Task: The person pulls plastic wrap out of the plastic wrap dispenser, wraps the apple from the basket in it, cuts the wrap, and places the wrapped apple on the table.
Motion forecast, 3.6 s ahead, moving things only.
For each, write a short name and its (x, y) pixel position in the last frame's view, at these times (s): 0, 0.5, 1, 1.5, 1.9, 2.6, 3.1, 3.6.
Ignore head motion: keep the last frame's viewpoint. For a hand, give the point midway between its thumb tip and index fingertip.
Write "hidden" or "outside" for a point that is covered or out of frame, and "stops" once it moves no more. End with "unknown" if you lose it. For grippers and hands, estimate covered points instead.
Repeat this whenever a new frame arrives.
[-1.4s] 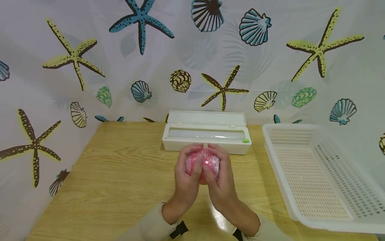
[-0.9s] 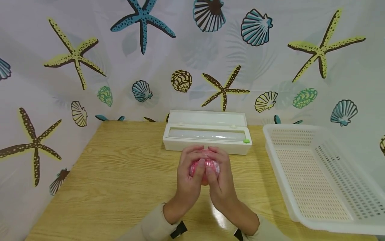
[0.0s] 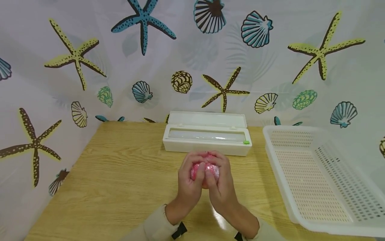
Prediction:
red apple wrapped in plastic wrap: (205, 171) (204, 166) (203, 162) (206, 161) (206, 163) (205, 164) (205, 163) hidden
left hand: (206, 160) (199, 149) (200, 149) (204, 149) (206, 153) (206, 156) (207, 157) unknown
right hand: (208, 162) (211, 156) (206, 152) (206, 154) (205, 159) stops

